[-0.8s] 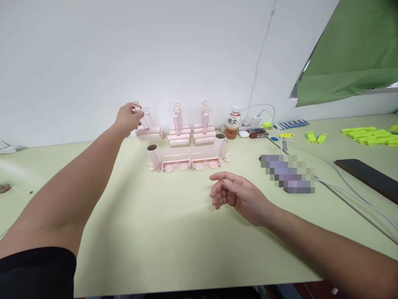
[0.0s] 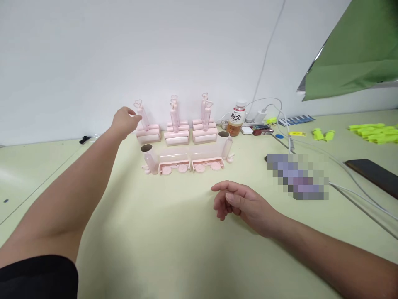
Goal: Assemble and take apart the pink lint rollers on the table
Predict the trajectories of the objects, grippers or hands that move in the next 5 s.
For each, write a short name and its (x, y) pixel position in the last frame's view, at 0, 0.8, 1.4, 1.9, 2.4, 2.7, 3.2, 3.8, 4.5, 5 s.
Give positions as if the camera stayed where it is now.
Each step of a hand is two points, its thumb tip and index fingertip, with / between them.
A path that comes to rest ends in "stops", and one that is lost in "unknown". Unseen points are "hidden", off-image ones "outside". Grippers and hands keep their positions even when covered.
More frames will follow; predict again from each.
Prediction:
white adhesive roll: (147, 154) (187, 133) (228, 193) (226, 194) (223, 199) (222, 201) (222, 213) (226, 223) stops
round pink end cap: (166, 170) (166, 170) (167, 172) (174, 182) (181, 192) (184, 190) (194, 190) (211, 201) (211, 201) (214, 199)
left hand: (143, 120)/(136, 117) (171, 129)/(165, 131) (187, 186)/(181, 175) (186, 192)/(181, 187) (183, 195)/(178, 196) (188, 192)/(183, 191) (198, 187)/(190, 190) (209, 206)/(209, 195) (211, 212)/(212, 191) (207, 217)/(214, 193)
right hand: (223, 193)/(214, 192) (219, 198)/(209, 184) (224, 194)/(225, 197) (221, 197)/(224, 195) (218, 201)/(222, 198) (217, 205)/(220, 199) (218, 217)/(218, 207) (215, 227)/(215, 216) (217, 225)/(211, 214) (219, 219)/(214, 212)

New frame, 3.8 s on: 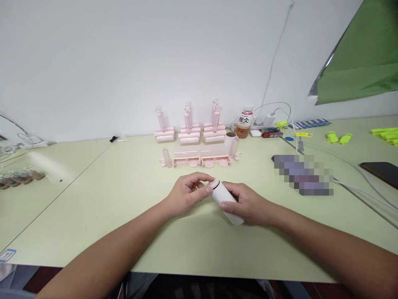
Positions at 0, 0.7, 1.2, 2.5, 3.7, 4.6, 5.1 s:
white adhesive roll: (227, 203) (228, 202) (228, 200) (228, 195) (224, 173) (221, 179) (225, 188)
round pink end cap: (215, 184) (215, 183) (217, 181) (219, 175) (243, 173) hidden hidden
round pink end cap: (193, 164) (193, 164) (193, 164) (193, 182) (203, 172) (204, 173) (223, 189)
left hand: (214, 189)/(214, 182) (215, 193)/(217, 179) (211, 197)/(219, 179) (199, 185)/(192, 182) (204, 177)/(198, 183) (206, 179)/(203, 174) (221, 199)/(228, 189)
right hand: (217, 205)/(219, 201) (219, 203)/(215, 199) (221, 198)/(218, 198) (222, 188)/(216, 175) (233, 166)/(238, 171) (228, 173)/(221, 175) (226, 175)/(216, 183)

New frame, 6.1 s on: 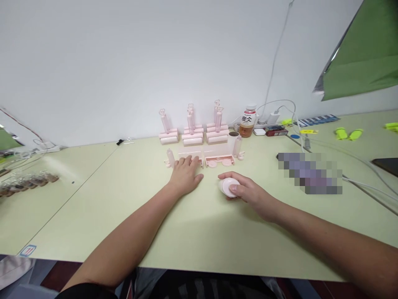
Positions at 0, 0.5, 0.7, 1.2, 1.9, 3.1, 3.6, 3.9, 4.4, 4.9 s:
white adhesive roll: (229, 187) (232, 181) (233, 180) (225, 186) (224, 187) (222, 192) (226, 194) (233, 188) stops
round pink end cap: (231, 188) (220, 194) (223, 194) (217, 205) (216, 204) hidden hidden (229, 191) (227, 196) (226, 194)
pink roller frame: (192, 161) (192, 184) (192, 182) (204, 190) (202, 180) (208, 183) (213, 187) (215, 189) (212, 192) (216, 192)
left hand: (200, 174)/(197, 159) (190, 182)/(188, 183) (195, 176)/(191, 183) (208, 177)/(210, 169) (210, 176)/(204, 156) (212, 170)/(212, 165) (219, 185)/(219, 174) (224, 197)/(217, 193) (225, 203)/(212, 196) (221, 198)/(214, 194)
right hand: (225, 184)/(218, 181) (239, 164)/(222, 175) (243, 161)/(222, 176) (234, 166)/(210, 188) (235, 166)/(209, 187) (229, 170)/(208, 191) (227, 174)/(214, 191) (222, 199)/(224, 187) (219, 207)/(222, 190) (218, 203)/(226, 189)

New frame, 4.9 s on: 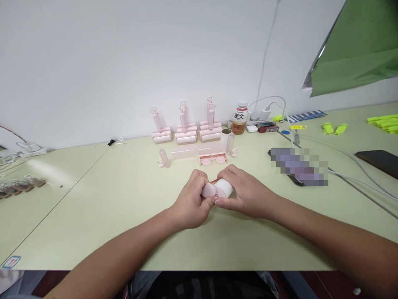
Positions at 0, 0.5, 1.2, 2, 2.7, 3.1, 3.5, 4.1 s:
white adhesive roll: (225, 188) (219, 180) (218, 179) (215, 176) (212, 175) stops
pink roller frame: (210, 190) (206, 178) (210, 185) (216, 185) (219, 186) (223, 187) (223, 187) hidden
translucent pink handle: (165, 158) (165, 158) (165, 158) (163, 156) (219, 183) (231, 174) (232, 174) (238, 182)
pink heart-loop handle cap: (160, 164) (160, 164) (160, 164) hidden hidden (202, 180) (206, 180) (208, 183)
left hand: (215, 196)/(208, 193) (211, 183)/(206, 170) (202, 173)/(200, 168) (167, 163)/(165, 166) (221, 196)/(215, 190) (205, 176)/(200, 178) (210, 178)/(204, 178) (212, 183)/(208, 197)
right hand: (212, 202)/(220, 187) (214, 185)/(223, 185) (217, 188)/(218, 182) (225, 174)/(223, 170) (217, 190)/(215, 184) (235, 169)/(238, 170) (233, 176)/(233, 173) (239, 183)/(220, 180)

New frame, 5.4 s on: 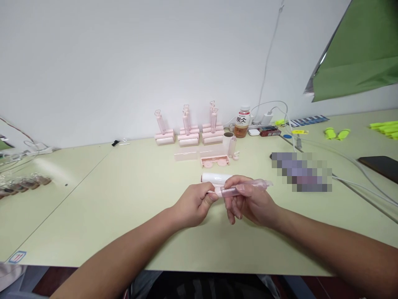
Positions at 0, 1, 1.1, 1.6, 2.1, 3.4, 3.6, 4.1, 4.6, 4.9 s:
white adhesive roll: (215, 178) (215, 178) (215, 178) (216, 178) (237, 155) (239, 157) (236, 159) (232, 163) (232, 149) (234, 150)
pink roller frame: hidden hidden hidden (216, 187) (231, 162) (229, 163) (225, 165) (223, 169) (226, 162) (233, 163)
translucent pink handle: (243, 189) (239, 186) (235, 194) (198, 160) (208, 169) (214, 174) (213, 176) (213, 178) (214, 177) (229, 186)
pink heart-loop handle cap: (215, 191) (212, 185) hidden hidden hidden hidden hidden hidden hidden (228, 209)
left hand: (219, 193)/(214, 204) (224, 198)/(220, 183) (222, 198)/(220, 182) (198, 171)/(194, 168) (205, 178)/(203, 175) (209, 180)/(202, 195) (207, 180)/(198, 194) (206, 184)/(201, 193) (209, 182)/(215, 189) (218, 187)/(215, 195)
right hand: (235, 188)/(225, 190) (225, 188)/(220, 182) (222, 200)/(219, 184) (221, 191)/(214, 173) (232, 165)/(229, 154) (231, 169)/(235, 148) (229, 172)/(231, 147) (224, 176)/(226, 151) (233, 189)/(223, 172) (228, 176)/(221, 182)

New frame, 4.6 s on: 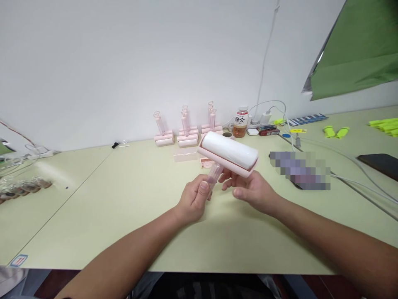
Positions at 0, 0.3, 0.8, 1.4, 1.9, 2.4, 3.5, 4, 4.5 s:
white adhesive roll: (230, 149) (233, 150) (214, 158) (205, 175) (208, 168) (209, 175) (164, 146) stops
pink roller frame: (225, 162) (232, 163) (219, 168) (210, 182) (218, 173) (215, 179) (163, 141) stops
translucent pink handle: (213, 178) (228, 186) (231, 190) (229, 199) (235, 205) (222, 198) (158, 130) stops
pink heart-loop handle cap: hidden (227, 209) (245, 213) (252, 221) (254, 224) (233, 206) (155, 120) stops
clear roller cover: (186, 157) (186, 157) (186, 156) (201, 172) (206, 167) (208, 174) (164, 147) stops
left hand: (208, 182)/(215, 189) (217, 187)/(215, 195) (184, 158)/(184, 148) (202, 179)/(206, 176) (218, 204)/(229, 191) (222, 201)/(216, 192) (159, 130)/(155, 129) (209, 138)/(214, 134) (219, 132)/(222, 134)
right hand: (232, 189)/(222, 172) (227, 176)/(220, 183) (223, 177)/(221, 185) (215, 192)/(218, 200) (216, 187)/(217, 195) (219, 186)/(213, 209) (212, 208)/(206, 208) stops

